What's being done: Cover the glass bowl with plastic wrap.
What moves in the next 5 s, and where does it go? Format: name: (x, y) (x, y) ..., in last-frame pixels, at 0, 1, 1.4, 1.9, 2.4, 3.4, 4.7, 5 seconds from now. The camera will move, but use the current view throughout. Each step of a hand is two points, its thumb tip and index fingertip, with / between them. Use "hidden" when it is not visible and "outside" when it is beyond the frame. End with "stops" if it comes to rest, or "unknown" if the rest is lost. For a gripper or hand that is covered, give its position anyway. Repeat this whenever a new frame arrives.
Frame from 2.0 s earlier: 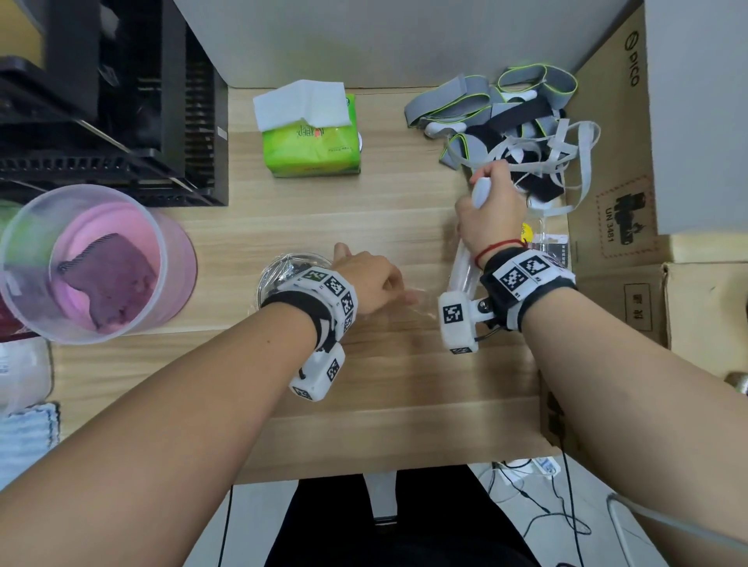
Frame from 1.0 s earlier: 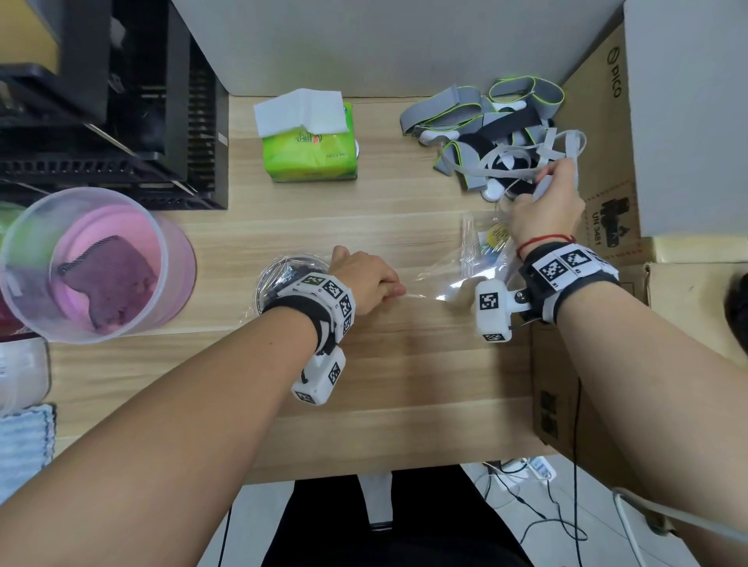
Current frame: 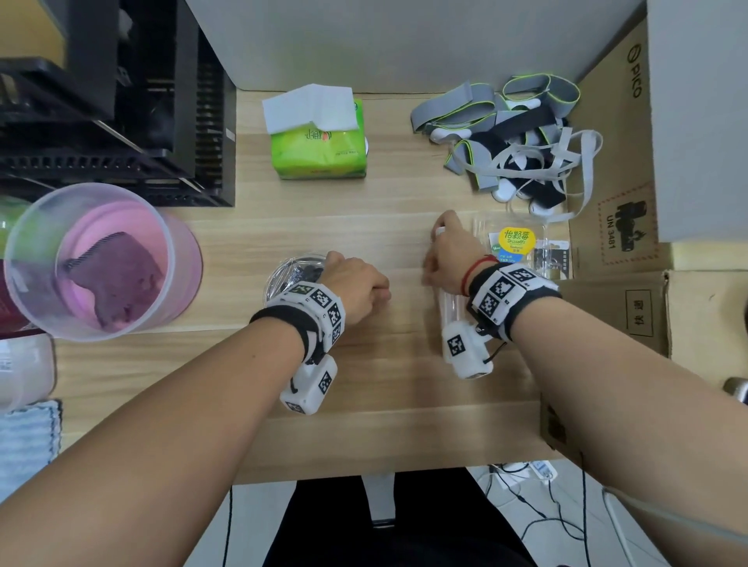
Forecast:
roll of plastic wrap: (450, 304) (432, 254) stops
sheet of plastic wrap: (294, 274) (314, 298) (316, 299) (319, 295) (323, 290) (323, 289) (328, 295) (332, 296)
glass bowl of blueberries: (294, 277) (294, 277) (294, 277) (294, 277) (294, 277) (294, 277) (294, 277) (312, 302)
left hand: (389, 284)/(381, 298) (285, 267)/(274, 275) (262, 272)/(281, 306) (271, 263)/(281, 291) (270, 263)/(281, 282) (283, 253)/(279, 271) (308, 255)/(314, 249) (305, 257)/(311, 251)
right hand: (419, 281)/(425, 273) (348, 279)/(367, 288) (362, 282)/(367, 290) (342, 255)/(349, 274) (364, 249)/(368, 256) (345, 242)/(354, 257) (339, 259)/(348, 262) (352, 268)/(363, 276)

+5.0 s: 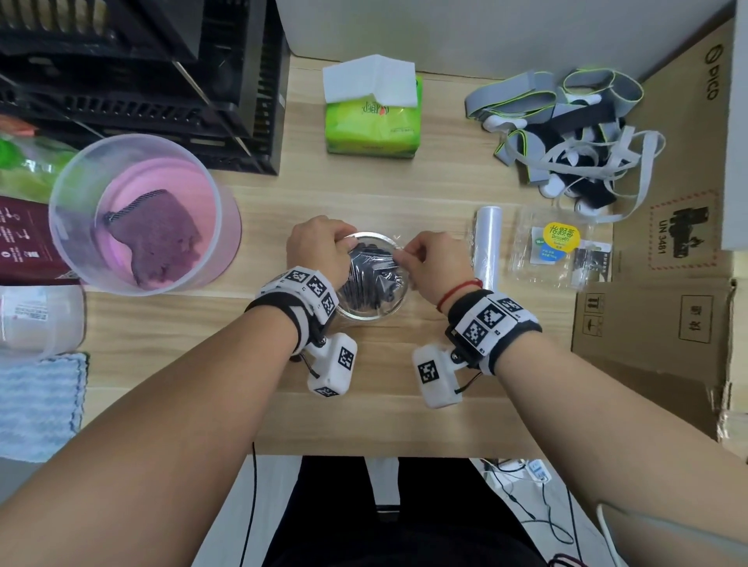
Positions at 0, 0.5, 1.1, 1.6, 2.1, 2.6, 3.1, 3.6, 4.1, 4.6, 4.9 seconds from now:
sheet of plastic wrap: (372, 276) (370, 256) (378, 264) (383, 259) (384, 260) (386, 256) (390, 254) (389, 251) (392, 252) (393, 242) (391, 241)
glass bowl of blueberries: (369, 276) (370, 257) (380, 263) (383, 256) (384, 254) (386, 251) (390, 248) (391, 246) (394, 248) (395, 241) (393, 240)
left hand: (349, 233)/(355, 227) (329, 225)/(333, 219) (354, 216)/(343, 239) (341, 221)/(346, 222) (343, 219)/(356, 221) (341, 219)/(357, 218) (350, 217)/(365, 207) (344, 225)/(371, 203) (350, 238)/(394, 201) (350, 240)/(368, 197) (347, 239)/(364, 199)
right hand: (395, 250)/(404, 258) (409, 253)/(411, 260) (401, 231)/(402, 233) (420, 231)/(413, 250) (432, 226)/(429, 243) (410, 236)/(427, 254) (421, 219)/(428, 233) (422, 216)/(427, 237) (423, 221)/(428, 233) (428, 225)/(422, 234) (428, 231)/(419, 240)

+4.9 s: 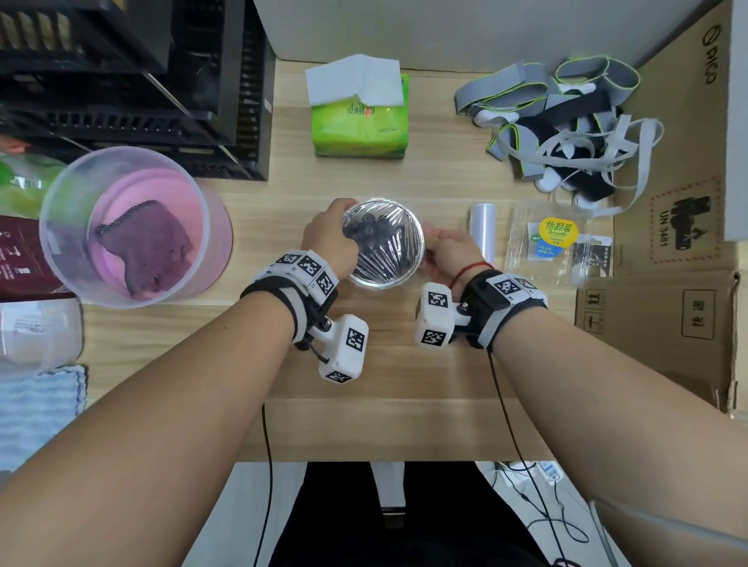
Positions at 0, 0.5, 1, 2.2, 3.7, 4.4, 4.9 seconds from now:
left hand: (337, 243)/(354, 202) (329, 243)/(344, 202) (335, 245)/(346, 202) (336, 244)/(341, 199) (332, 240)/(336, 213) (342, 203)/(349, 207) (354, 194)/(355, 210)
right hand: (420, 231)/(412, 240) (416, 225)/(426, 259) (418, 231)/(428, 243) (418, 248)/(411, 241) (410, 249)/(408, 263) (406, 216)/(416, 214) (411, 213)/(417, 208)

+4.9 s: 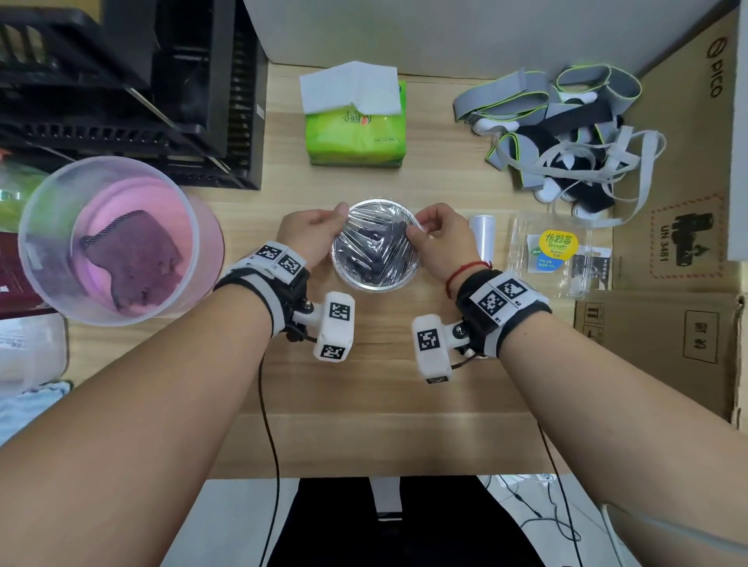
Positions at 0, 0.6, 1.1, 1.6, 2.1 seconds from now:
roll of plastic wrap: (482, 240) (482, 240) (482, 240) (494, 298) (513, 268)
sheet of plastic wrap: (376, 244) (379, 249) (378, 248) (393, 254) (393, 254)
glass bowl of blueberries: (376, 246) (379, 249) (378, 248) (392, 255) (392, 255)
left hand: (350, 206)/(351, 222) (349, 211)/(343, 214) (341, 233)/(341, 228) (360, 249)/(351, 228) (368, 251)/(361, 231)
right hand: (409, 224)/(415, 220) (411, 224)/(410, 227) (417, 218)/(414, 225) (478, 262)/(504, 240) (503, 242)/(500, 218)

